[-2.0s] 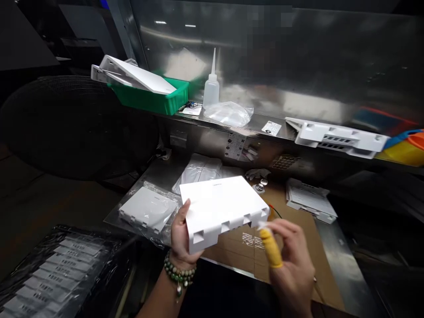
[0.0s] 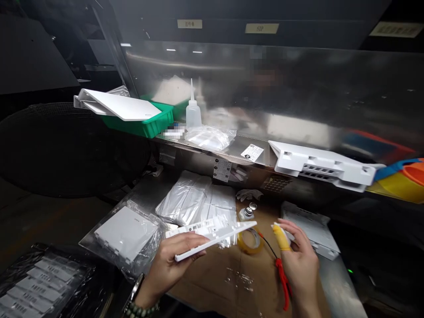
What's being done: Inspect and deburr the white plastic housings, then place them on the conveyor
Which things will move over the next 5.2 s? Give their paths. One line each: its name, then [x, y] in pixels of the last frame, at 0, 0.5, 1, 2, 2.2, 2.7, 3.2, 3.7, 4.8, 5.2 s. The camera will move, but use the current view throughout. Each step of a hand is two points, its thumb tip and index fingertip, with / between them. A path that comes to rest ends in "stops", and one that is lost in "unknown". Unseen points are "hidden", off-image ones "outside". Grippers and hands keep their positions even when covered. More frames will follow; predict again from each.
white plastic housing: [213, 237] [214, 229] [240, 231] [195, 217] [195, 219] [200, 220] [205, 220] [182, 229] [184, 244] [189, 259]
small white wipe: [275, 225] [270, 228] [308, 250] [247, 212] [246, 212] [208, 246] [223, 238] [236, 232] [239, 227] [240, 224]
left hand: [202, 251]/[211, 241] [208, 248]/[221, 237] [183, 276]/[189, 203] [175, 215]/[181, 205] [176, 217]/[178, 202] [188, 223]/[178, 196] [192, 225]/[181, 195] [147, 234]/[154, 202] [152, 256]/[158, 216] [149, 271]/[153, 228]
right hand: [277, 234]/[275, 226] [263, 225]/[262, 221] [315, 243]/[303, 242] [254, 213]/[249, 211] [251, 213]/[249, 210] [222, 247]/[209, 239] [197, 269]/[189, 264] [246, 236]/[239, 231] [245, 250]/[237, 244] [249, 216]/[244, 213]

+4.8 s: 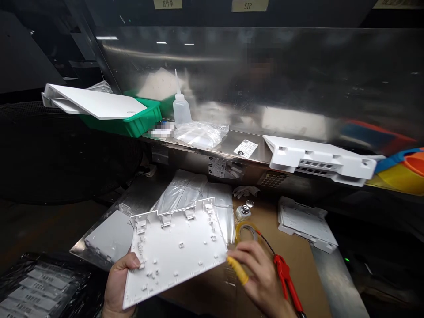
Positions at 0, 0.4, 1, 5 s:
white plastic housing: [176, 250] [182, 265] [181, 264] [167, 316]
small white wipe: [233, 231] [234, 228] [230, 223] [252, 240]
red air blow gun: [284, 274] [284, 274] [284, 274] [301, 283]
left hand: [140, 267]/[148, 222] [138, 282]/[143, 235] [163, 282]/[167, 229] outside/[153, 307]
right hand: [240, 254]/[231, 249] [243, 218]/[237, 216] [235, 228]/[230, 223] [296, 270]/[290, 267]

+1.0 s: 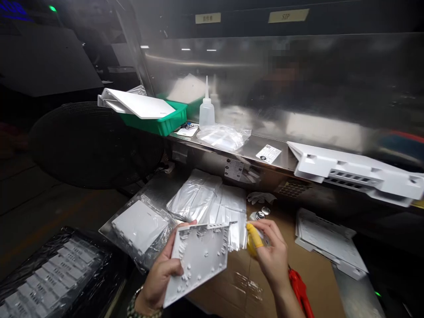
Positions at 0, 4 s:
white plastic housing: [199, 258] [179, 306]
small white wipe: [249, 225] [266, 248]
red air blow gun: [297, 285] [320, 304]
left hand: [183, 270]/[186, 223] outside/[166, 295]
right hand: [253, 232]/[247, 226] [315, 289]/[307, 285]

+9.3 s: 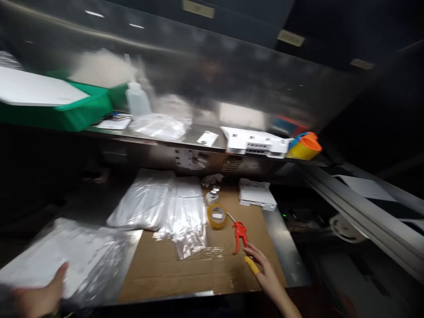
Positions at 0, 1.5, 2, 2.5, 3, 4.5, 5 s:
white plastic housing: hidden [341, 209] [264, 236] [259, 242] [183, 273] [181, 267] [181, 262]
small white wipe: [217, 215] [217, 215] [217, 215] [217, 215] [217, 215] [227, 226] [210, 255]
right hand: [246, 261]/[240, 250] [415, 235]/[403, 220] [311, 245]/[316, 234] [287, 239]/[288, 229] [224, 226]/[221, 221] [234, 232]/[236, 232] [223, 277]/[216, 262]

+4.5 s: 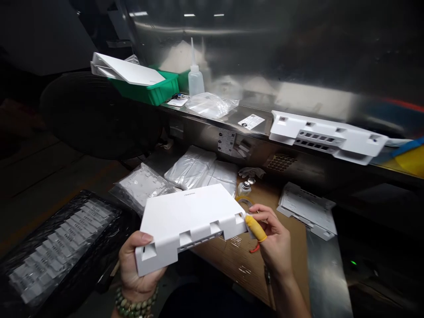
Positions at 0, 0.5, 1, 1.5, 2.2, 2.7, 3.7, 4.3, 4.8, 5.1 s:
white plastic housing: [192, 221] [192, 215] [197, 214] [209, 227] [228, 226] [226, 225] [219, 217] [216, 216] [217, 213] [213, 213]
small white wipe: [246, 216] [217, 227] [251, 236] [269, 214] [283, 225] [280, 220] [233, 223] [237, 237] [233, 240] [235, 234]
left hand: [153, 236]/[154, 206] [155, 215]/[166, 198] [137, 222]/[161, 207] [157, 227]/[165, 211] [203, 235]/[207, 229] [205, 237]/[209, 232] [203, 238]/[218, 233] [207, 235]/[222, 228] [204, 235]/[219, 228] [202, 233]/[216, 226]
right hand: [248, 220]/[250, 222] [217, 244]/[215, 227] [247, 242]/[244, 234] [268, 218]/[263, 212] [292, 220]/[278, 216] [286, 220]/[279, 215] [243, 230]/[234, 224] [234, 235]/[229, 232] [234, 231]/[228, 230] [233, 224]/[228, 224]

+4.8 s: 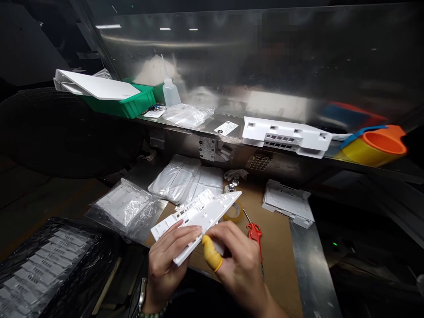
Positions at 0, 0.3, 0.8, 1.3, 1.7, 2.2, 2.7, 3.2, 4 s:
white plastic housing: [199, 221] [195, 221] [199, 226] [191, 227] [195, 228] [190, 213] [187, 210] [174, 217] [173, 236]
small white wipe: [217, 246] [219, 238] [290, 204] [247, 222] [212, 222] [200, 252] [163, 266] [215, 227] [233, 202]
left hand: [188, 245]/[200, 236] [186, 244]/[198, 234] [173, 233]/[175, 228] [173, 239]/[176, 233] [181, 245]/[184, 241] [161, 204]/[180, 193] [156, 199]/[152, 184] [132, 212]/[139, 188] [133, 228]/[144, 205]
right hand: [214, 236]/[208, 236] [213, 230]/[208, 231] [288, 201]/[295, 194] [250, 223]/[246, 215] [214, 227]/[207, 223] [210, 255]/[200, 251] [172, 264]/[165, 261] [219, 231]/[214, 228] [240, 206]/[234, 203]

